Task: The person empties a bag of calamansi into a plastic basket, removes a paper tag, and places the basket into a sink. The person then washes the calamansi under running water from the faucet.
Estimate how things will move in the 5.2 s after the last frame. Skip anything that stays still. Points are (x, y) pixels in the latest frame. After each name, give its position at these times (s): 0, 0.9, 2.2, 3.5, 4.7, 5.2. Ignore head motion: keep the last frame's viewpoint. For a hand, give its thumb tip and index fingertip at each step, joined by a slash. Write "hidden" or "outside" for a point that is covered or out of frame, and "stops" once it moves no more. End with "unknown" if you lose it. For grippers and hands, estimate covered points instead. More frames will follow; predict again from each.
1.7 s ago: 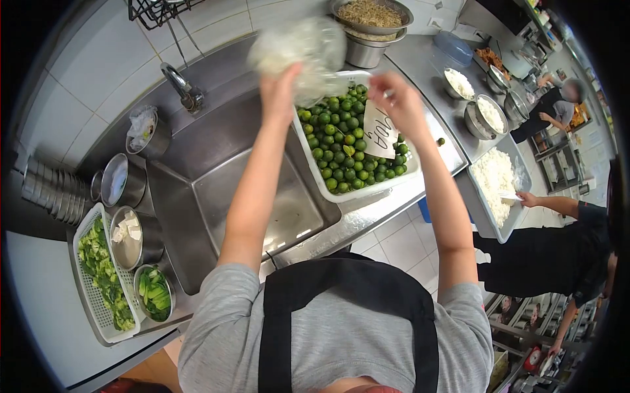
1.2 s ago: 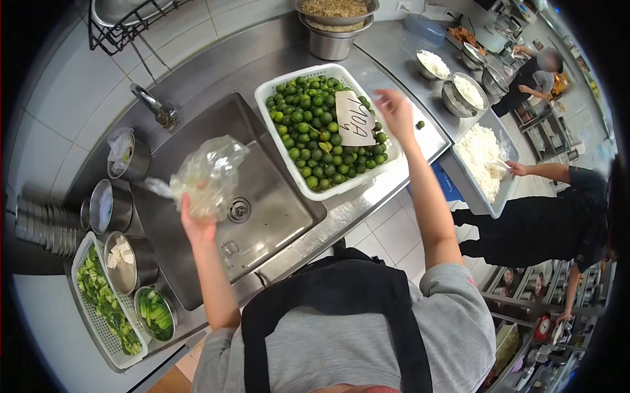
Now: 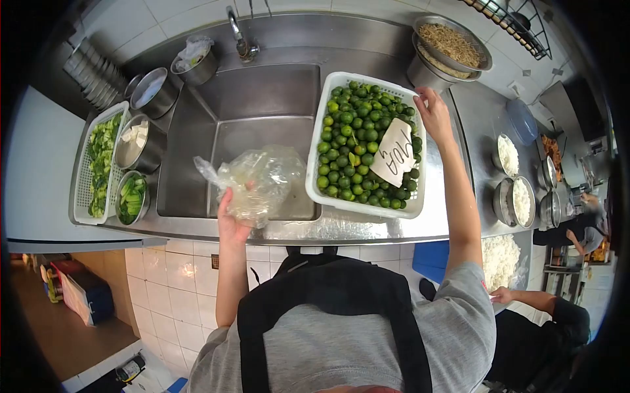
clear plastic bag: (256, 183) (275, 155) (258, 184) (264, 177) (276, 173) (291, 183)
handwritten paper tag: (395, 152) (262, 147) (239, 177) (243, 168) (247, 167) (262, 177)
yellowish-green calamansi: hidden hidden (245, 194) (249, 182) (255, 178) (271, 190)
left hand: (224, 190)/(240, 179) (227, 169)/(250, 155) (228, 181)/(240, 175) (237, 176)/(252, 172) (235, 174)/(254, 167) (254, 185)/(273, 177)
right hand: (418, 100)/(419, 97) (251, 171)/(252, 158) (353, 165)/(352, 158) (319, 191)/(317, 180) (405, 185)/(406, 179) (411, 183)/(411, 174)

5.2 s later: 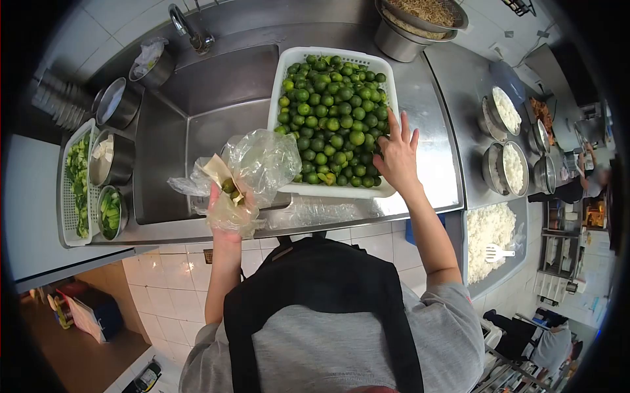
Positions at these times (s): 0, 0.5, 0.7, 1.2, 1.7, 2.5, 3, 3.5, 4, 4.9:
clear plastic bag: (248, 175) (245, 182) (242, 184) (229, 184) (229, 180) (212, 180) (224, 232) (218, 342) outside outside
handwritten paper tag: (220, 173) (217, 177) (213, 179) (203, 180) (205, 178) (187, 183) (201, 239) (203, 341) hidden hidden
yellowish-green calamansi: (228, 186) (226, 191) (221, 193) (212, 194) (214, 190) (197, 193) (213, 244) hidden hidden hidden
small green calamansi: (378, 149) (367, 163) (354, 164) hidden hidden hidden hidden hidden hidden hidden
left hand: (211, 183)/(228, 172) (208, 188)/(225, 176) (204, 190)/(221, 178) (194, 192)/(211, 179) (198, 188)/(213, 177) (178, 197)/(194, 177) (191, 260)/(198, 230) (209, 341)/(206, 332) outside outside
right hand: (383, 158)/(382, 148) (364, 173)/(366, 154) (352, 172)/(355, 158) (332, 157)/(330, 143) (332, 129)/(333, 108) (347, 109)/(346, 94) (286, 108)/(271, 90) (220, 341)/(206, 342) outside outside

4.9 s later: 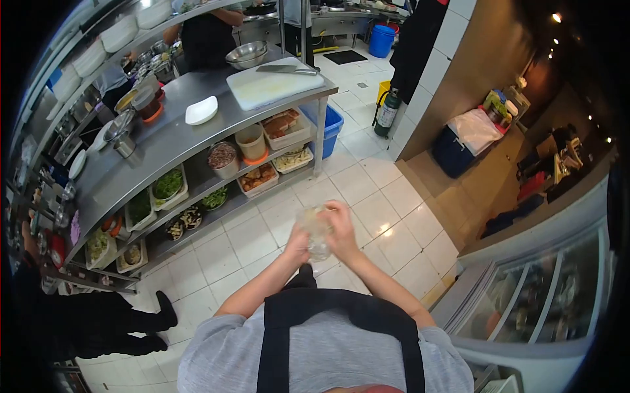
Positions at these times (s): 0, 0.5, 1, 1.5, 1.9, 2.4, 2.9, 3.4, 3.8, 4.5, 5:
clear plastic bag: (315, 229) (347, 120) (370, 43) hidden hidden hidden hidden hidden hidden hidden hidden
left hand: (318, 220)/(322, 211) (340, 115)/(350, 116) (314, 72)/(315, 76) (336, 63)/(338, 67) (385, 81)/(389, 85) (416, 194)/(420, 202) outside outside unknown
right hand: (322, 227)/(322, 213) (348, 127)/(346, 113) (363, 51)/(378, 43) (389, 150)/(394, 152) (406, 177)/(410, 181) (273, 302)/(271, 306) (254, 370)/(253, 371) outside unknown

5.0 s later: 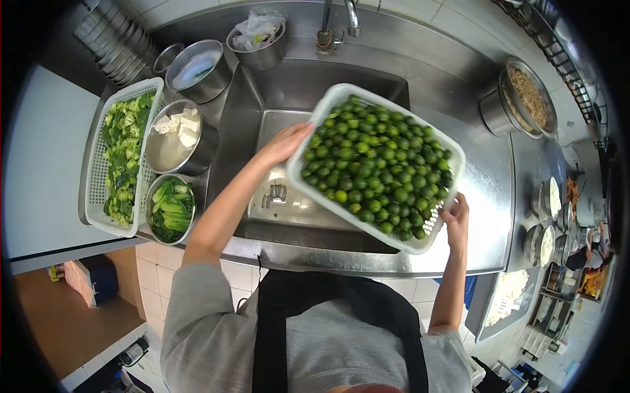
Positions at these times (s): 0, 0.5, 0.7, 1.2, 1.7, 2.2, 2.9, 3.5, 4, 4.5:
white plastic basket of calamansi: (377, 168) (310, 156) (319, 163) (325, 158) (327, 163) (327, 163) (327, 163) (324, 166) (316, 193) (315, 193)
left hand: (313, 122)/(313, 132) (253, 145)/(260, 159) (267, 146)/(274, 161) (301, 136)/(294, 137) (355, 99)/(359, 99) (346, 115)/(348, 116) (310, 163)/(314, 163) (273, 209)/(274, 200) stops
right hand: (443, 209)/(447, 194) (364, 156)/(364, 150) (369, 164)/(369, 162) (360, 60)/(358, 58) (343, 76)/(334, 69) (341, 95)/(335, 96) (325, 150)/(322, 147) (321, 212)/(323, 203) (318, 236)/(324, 235) (312, 220)/(313, 225)

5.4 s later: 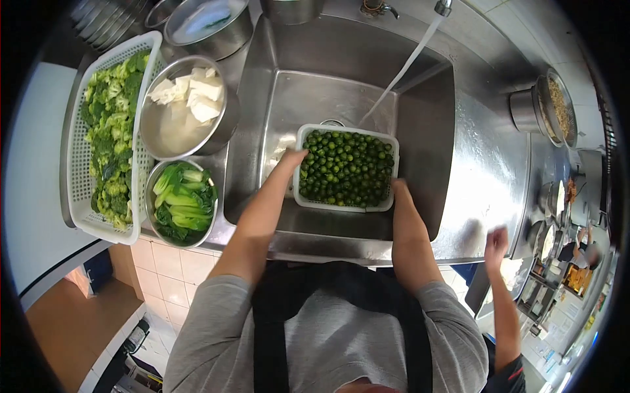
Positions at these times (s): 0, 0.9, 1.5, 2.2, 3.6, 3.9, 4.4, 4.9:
white plastic basket of calamansi: (346, 168) (341, 106) stops
left hand: (311, 152)/(297, 150) (322, 100)/(318, 98) (389, 31)/(397, 19) (290, 179)/(285, 159) (296, 209)/(286, 194) (298, 210)/(285, 197) (297, 209)/(287, 192) (298, 206)/(288, 190)
right hand: (389, 179)/(391, 184) (377, 82)/(371, 83) (392, 75)/(384, 72) (399, 67)/(397, 72) (361, 113)/(358, 112) outside (382, 100)/(382, 103) (383, 115)/(384, 112)

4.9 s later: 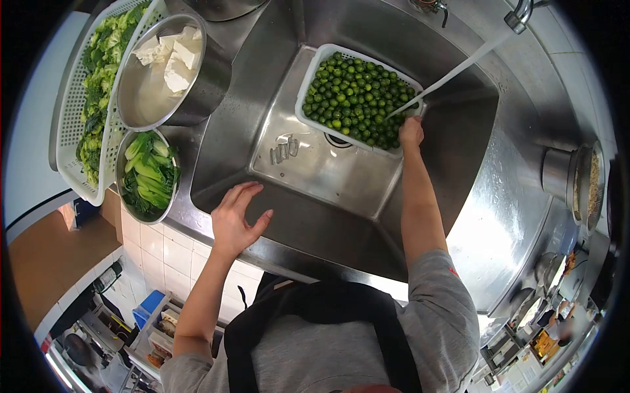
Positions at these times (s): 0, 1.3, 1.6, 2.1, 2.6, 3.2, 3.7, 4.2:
curved metal faucet spout: (522, 12) (522, 12) (522, 12) (522, 12) hidden hidden outside outside
left hand: (268, 211)/(260, 188) (268, 212)/(260, 191) (267, 212)/(257, 193) (277, 198)/(271, 178) (471, 58)/(469, 71) (397, 3)/(393, 11) (322, 72)/(316, 82) (237, 189)/(238, 183)
right hand: (405, 125)/(407, 121) (392, 101)/(387, 99) (399, 67)/(390, 70) (470, 65)/(458, 58) unknown

